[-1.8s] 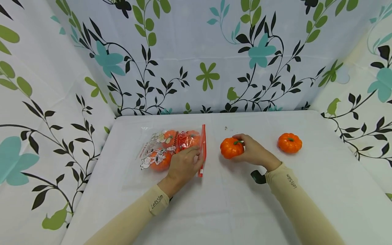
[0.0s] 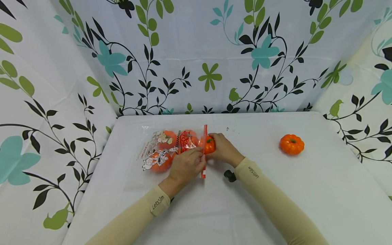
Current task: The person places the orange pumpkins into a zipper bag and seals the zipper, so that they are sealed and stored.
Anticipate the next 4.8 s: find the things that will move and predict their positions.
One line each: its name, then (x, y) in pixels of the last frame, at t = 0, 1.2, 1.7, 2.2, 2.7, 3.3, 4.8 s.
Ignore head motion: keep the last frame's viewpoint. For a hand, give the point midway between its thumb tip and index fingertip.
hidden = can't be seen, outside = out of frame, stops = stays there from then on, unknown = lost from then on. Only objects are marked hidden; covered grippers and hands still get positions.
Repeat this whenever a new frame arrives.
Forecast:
small orange pumpkin: (206, 144) (207, 146) (201, 143) (196, 139) stops
right hand: (203, 145) (211, 149) (205, 147) (201, 147) (213, 144) (251, 133) (291, 145)

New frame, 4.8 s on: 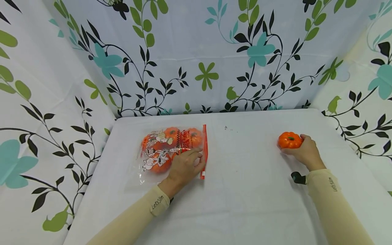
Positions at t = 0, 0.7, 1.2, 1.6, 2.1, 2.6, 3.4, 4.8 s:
small orange pumpkin: (290, 142) (274, 137) (243, 139) (221, 148) (209, 153) (203, 156) (192, 157) hidden
right hand: (289, 142) (271, 137) (243, 139) (219, 148) (205, 153) (199, 156) (203, 156) (200, 149)

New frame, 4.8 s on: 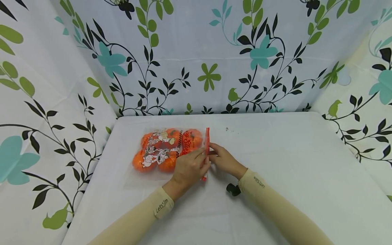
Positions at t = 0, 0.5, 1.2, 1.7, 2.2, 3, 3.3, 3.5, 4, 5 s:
left hand: (204, 156) (206, 157) (209, 162) (207, 161) (204, 180) (200, 183) (200, 183) (201, 185) stops
right hand: (202, 149) (201, 149) (216, 147) (215, 164) (211, 177) (204, 184) (204, 184) (205, 184) (205, 183) (204, 164)

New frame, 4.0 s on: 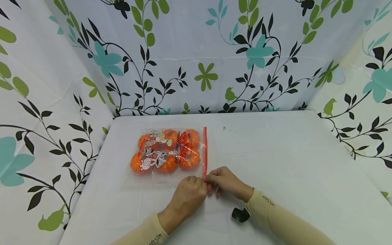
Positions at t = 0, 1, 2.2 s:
right hand: (202, 182) (201, 163) (200, 143)

